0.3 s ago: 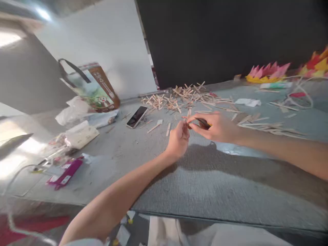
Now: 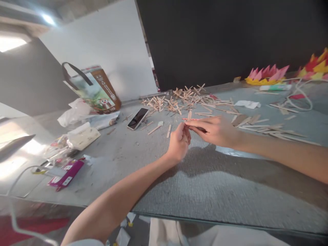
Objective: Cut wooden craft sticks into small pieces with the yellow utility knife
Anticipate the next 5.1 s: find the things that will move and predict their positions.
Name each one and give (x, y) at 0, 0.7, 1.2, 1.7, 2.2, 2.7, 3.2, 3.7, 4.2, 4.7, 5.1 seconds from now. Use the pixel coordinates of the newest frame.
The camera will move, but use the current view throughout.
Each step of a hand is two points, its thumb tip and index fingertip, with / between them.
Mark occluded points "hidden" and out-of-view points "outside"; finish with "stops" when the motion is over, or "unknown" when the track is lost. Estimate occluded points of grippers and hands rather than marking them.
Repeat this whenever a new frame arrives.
yellow and black utility knife: (202, 128) (199, 128) (198, 130) (206, 138) (208, 138) (208, 150) (207, 151) (207, 144) (206, 133) (205, 124) (203, 120)
wooden craft stick: (189, 117) (187, 125) (175, 115) (183, 115) (189, 116) (190, 120) (188, 122) (187, 119) (185, 118) (189, 117) (189, 117)
left hand: (190, 127)/(189, 134) (189, 131)/(191, 137) (177, 118)/(180, 125) (184, 124)/(188, 129) (187, 126)/(190, 130) (182, 133)/(189, 131) (182, 140)/(188, 134) (182, 135)/(187, 132) (184, 131)/(187, 130) (187, 130)/(190, 132) (186, 128)/(190, 131)
right hand: (194, 128)/(186, 126) (191, 129)/(190, 127) (188, 131)/(188, 131) (189, 125)/(195, 135) (190, 124)/(196, 133) (190, 127)/(195, 136) (186, 129)/(194, 137) (185, 127)/(191, 131) (188, 118)/(192, 126) (184, 122)/(192, 126) (186, 120)/(192, 121)

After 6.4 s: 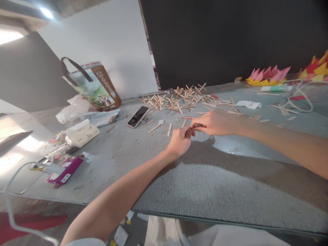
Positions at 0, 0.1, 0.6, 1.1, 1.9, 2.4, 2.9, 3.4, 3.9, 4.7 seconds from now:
yellow and black utility knife: (201, 126) (200, 126) (196, 127) (200, 120) (206, 122) (195, 122) (195, 123) (194, 123) (191, 123) (197, 126)
wooden craft stick: (189, 130) (189, 130) (187, 128) (181, 121) (177, 118) (181, 115) (182, 116) stops
left hand: (191, 129)/(193, 138) (191, 129)/(193, 137) (189, 132)/(193, 137) (181, 125)/(183, 125) (184, 117)/(183, 122) (193, 124)/(186, 120) (192, 125)/(187, 120) (193, 127)/(188, 121) (190, 126)/(188, 121) (186, 127)/(187, 121)
right hand: (196, 128)/(195, 133) (195, 129)/(194, 131) (199, 128)/(194, 131) (192, 124)/(192, 124) (191, 118)/(192, 116) (194, 122)/(190, 123) (194, 123)/(188, 122) (194, 125)/(192, 127) (203, 125)/(192, 124) (190, 126)/(191, 132)

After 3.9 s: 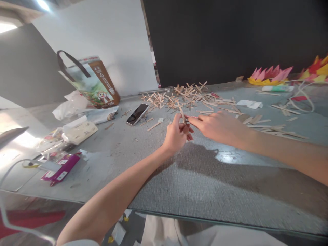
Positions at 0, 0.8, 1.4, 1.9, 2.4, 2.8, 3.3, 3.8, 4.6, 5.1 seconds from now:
yellow and black utility knife: (192, 122) (198, 125) (207, 133) (201, 117) (201, 116) (209, 109) (205, 118) (204, 112) (201, 115) (199, 118)
wooden craft stick: (182, 115) (182, 117) (180, 118) (181, 116) (187, 119) (184, 114) (182, 114) (191, 117) (173, 115) (177, 118)
left hand: (191, 125)/(188, 120) (187, 125)/(187, 119) (184, 127)/(185, 119) (189, 120)/(183, 119) (194, 124)/(188, 127) (192, 121)/(185, 123) (192, 121)/(186, 115) (192, 124)/(194, 122) (185, 114)/(184, 118) (190, 119)/(187, 120)
right hand: (204, 124)/(193, 123) (190, 125)/(191, 131) (185, 124)/(191, 130) (188, 120)/(197, 126) (187, 121)/(193, 123) (194, 109)/(200, 114) (194, 120)/(194, 123) (193, 117)/(194, 112) (192, 117)/(194, 114) (192, 121)/(187, 114)

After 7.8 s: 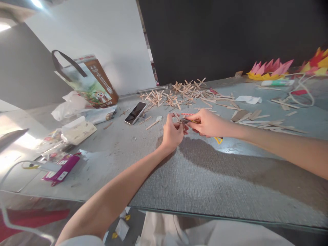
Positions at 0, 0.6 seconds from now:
yellow and black utility knife: (199, 126) (192, 125)

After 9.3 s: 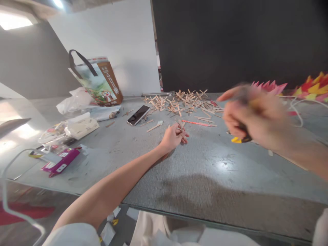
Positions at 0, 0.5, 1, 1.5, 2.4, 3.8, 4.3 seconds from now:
wooden craft stick: (181, 127) (187, 132) (186, 134) (186, 134) (184, 128) (185, 132) hidden
left hand: (188, 133)/(183, 132) (196, 140)/(190, 124) (196, 138)/(189, 123) (194, 138)/(189, 124) (199, 133)/(189, 128) (196, 133)/(189, 116) (194, 141)/(196, 147)

